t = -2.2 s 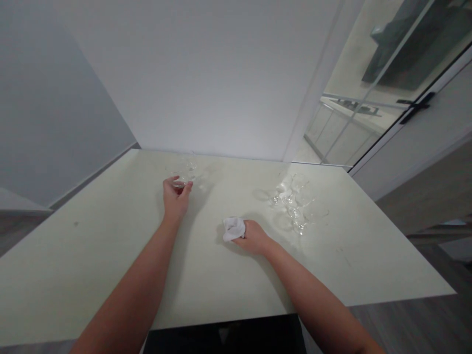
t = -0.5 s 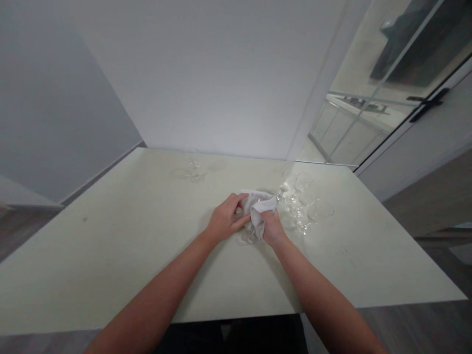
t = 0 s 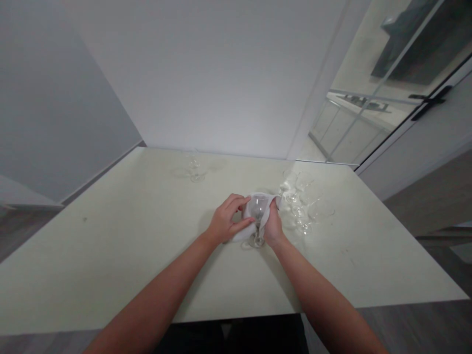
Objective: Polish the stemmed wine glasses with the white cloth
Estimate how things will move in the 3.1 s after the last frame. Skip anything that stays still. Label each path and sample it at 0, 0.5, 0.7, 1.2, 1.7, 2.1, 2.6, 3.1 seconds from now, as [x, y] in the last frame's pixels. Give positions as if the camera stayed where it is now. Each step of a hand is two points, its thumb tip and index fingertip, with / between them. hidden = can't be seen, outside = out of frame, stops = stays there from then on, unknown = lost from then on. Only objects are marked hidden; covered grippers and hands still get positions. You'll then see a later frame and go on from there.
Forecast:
right hand: [273, 197]/[252, 200] [254, 210]/[256, 202] [259, 205]/[258, 202] [269, 199]/[262, 198] [249, 212]/[251, 205] [260, 203]/[253, 203] [257, 206]/[251, 207] [250, 212]/[252, 204]

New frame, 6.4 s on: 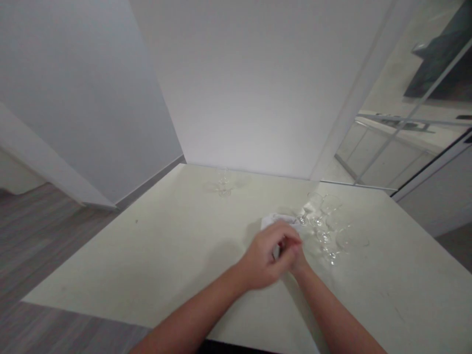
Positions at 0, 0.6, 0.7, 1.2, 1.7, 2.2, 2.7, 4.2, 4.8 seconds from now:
white cloth: [280, 220] [287, 231] [286, 237] [291, 233] [286, 237] [282, 238] [274, 240] [263, 250] [276, 242]
clear stemmed wine glass: hidden [278, 234] [276, 234] [283, 235] [278, 235] [265, 229] [262, 228] [252, 225] [249, 215]
left hand: [286, 240]/[289, 237] [278, 252]/[277, 222] [277, 256]/[277, 221] [286, 261]/[279, 219] [282, 254]/[277, 219] [271, 236]/[267, 215] [268, 232]/[266, 219] [244, 210]/[257, 212] [255, 216]/[251, 204]
right hand: [277, 232]/[278, 224] [292, 226]/[280, 226] [283, 235]/[280, 226] [297, 223]/[285, 223] [278, 233]/[277, 227] [277, 230]/[273, 227] [262, 240]/[261, 237] [256, 257]/[257, 255] [277, 237]/[274, 236]

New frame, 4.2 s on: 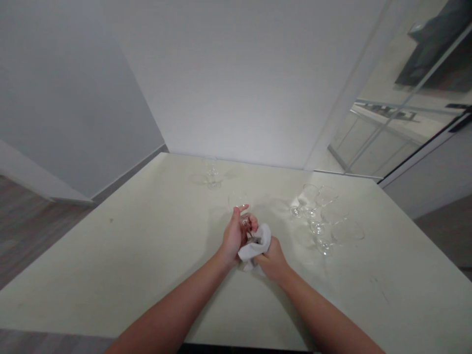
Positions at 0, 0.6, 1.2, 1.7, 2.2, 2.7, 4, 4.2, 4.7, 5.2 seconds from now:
white cloth: [256, 246] [270, 237] [272, 232] [274, 232] [270, 232] [281, 244] [283, 234] [277, 235] [271, 239] [272, 239]
clear stemmed wine glass: [244, 220] [241, 210] [258, 231] [261, 230] [262, 237] [263, 243] [265, 234] [262, 229] [259, 231] [259, 233]
left hand: [235, 205]/[249, 206] [248, 211]/[243, 198] [256, 244]/[259, 227] [257, 243]/[265, 230] [254, 239]/[257, 237] [266, 261]/[258, 258] [257, 234]/[252, 235] [252, 232]/[248, 231] [247, 234]/[248, 231] [248, 235]/[249, 233]
right hand: [249, 253]/[250, 251] [272, 232]/[268, 230] [259, 242]/[267, 227] [262, 239]/[268, 225] [261, 246]/[265, 228] [281, 250]/[277, 228] [274, 240]/[273, 228] [268, 245]/[268, 225] [264, 247]/[257, 230] [265, 242]/[260, 235]

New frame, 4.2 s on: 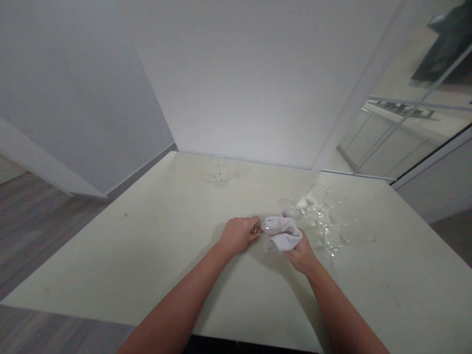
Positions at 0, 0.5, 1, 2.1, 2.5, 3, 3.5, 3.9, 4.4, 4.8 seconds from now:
white cloth: [284, 234] [279, 238] [279, 238] [274, 235] [281, 233] [278, 232] stops
right hand: [275, 243]/[275, 224] [271, 245]/[265, 228] [273, 240]/[267, 233] [267, 237]/[261, 227] [275, 230]/[273, 227] [276, 227]/[271, 224] [273, 232]/[268, 223] [277, 228]/[273, 226] [270, 234]/[266, 225] [271, 233]/[270, 225]

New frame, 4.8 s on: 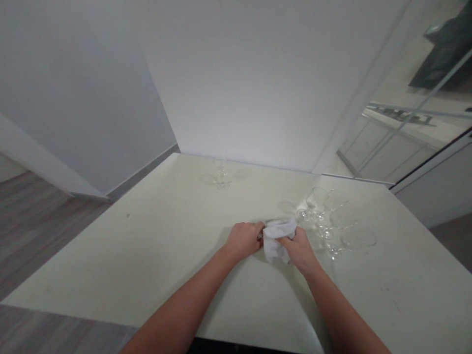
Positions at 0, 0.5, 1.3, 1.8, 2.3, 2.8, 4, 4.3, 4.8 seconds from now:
white cloth: [278, 238] [277, 234] [280, 237] [280, 239] [264, 287] [264, 287] [267, 292] stops
clear stemmed wine glass: [265, 235] [265, 232] [265, 233] [259, 215] [263, 210] [277, 225] [318, 223] stops
left hand: [259, 238]/[260, 234] [258, 234]/[259, 230] [262, 238]/[265, 234] [266, 220]/[259, 211] [269, 223]/[258, 211] [274, 241]/[271, 228] [295, 250]/[301, 237] [297, 252]/[305, 236] [298, 256]/[306, 235]
right hand: [273, 235]/[271, 227] [271, 237]/[271, 225] [274, 234]/[282, 224] [278, 228]/[280, 227] [258, 285]/[260, 278] [258, 286]/[257, 278] [258, 291]/[258, 282] [257, 291]/[255, 282] [255, 291]/[254, 280]

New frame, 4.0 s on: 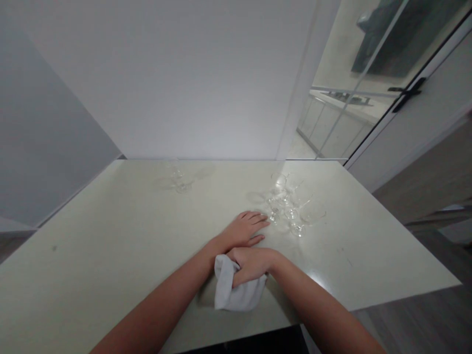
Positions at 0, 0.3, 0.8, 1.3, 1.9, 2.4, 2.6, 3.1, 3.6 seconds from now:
white cloth: [237, 287] [238, 287] [238, 286] [238, 287] [238, 286] [237, 285] [237, 285] [235, 283] [231, 274]
right hand: [228, 290]/[228, 281] [226, 291]/[225, 281] [225, 291]/[224, 280] [225, 292]/[225, 279] [225, 292]/[226, 280] [227, 292]/[223, 282] [227, 291]/[224, 282] [225, 285]/[223, 279] [220, 268]/[220, 264]

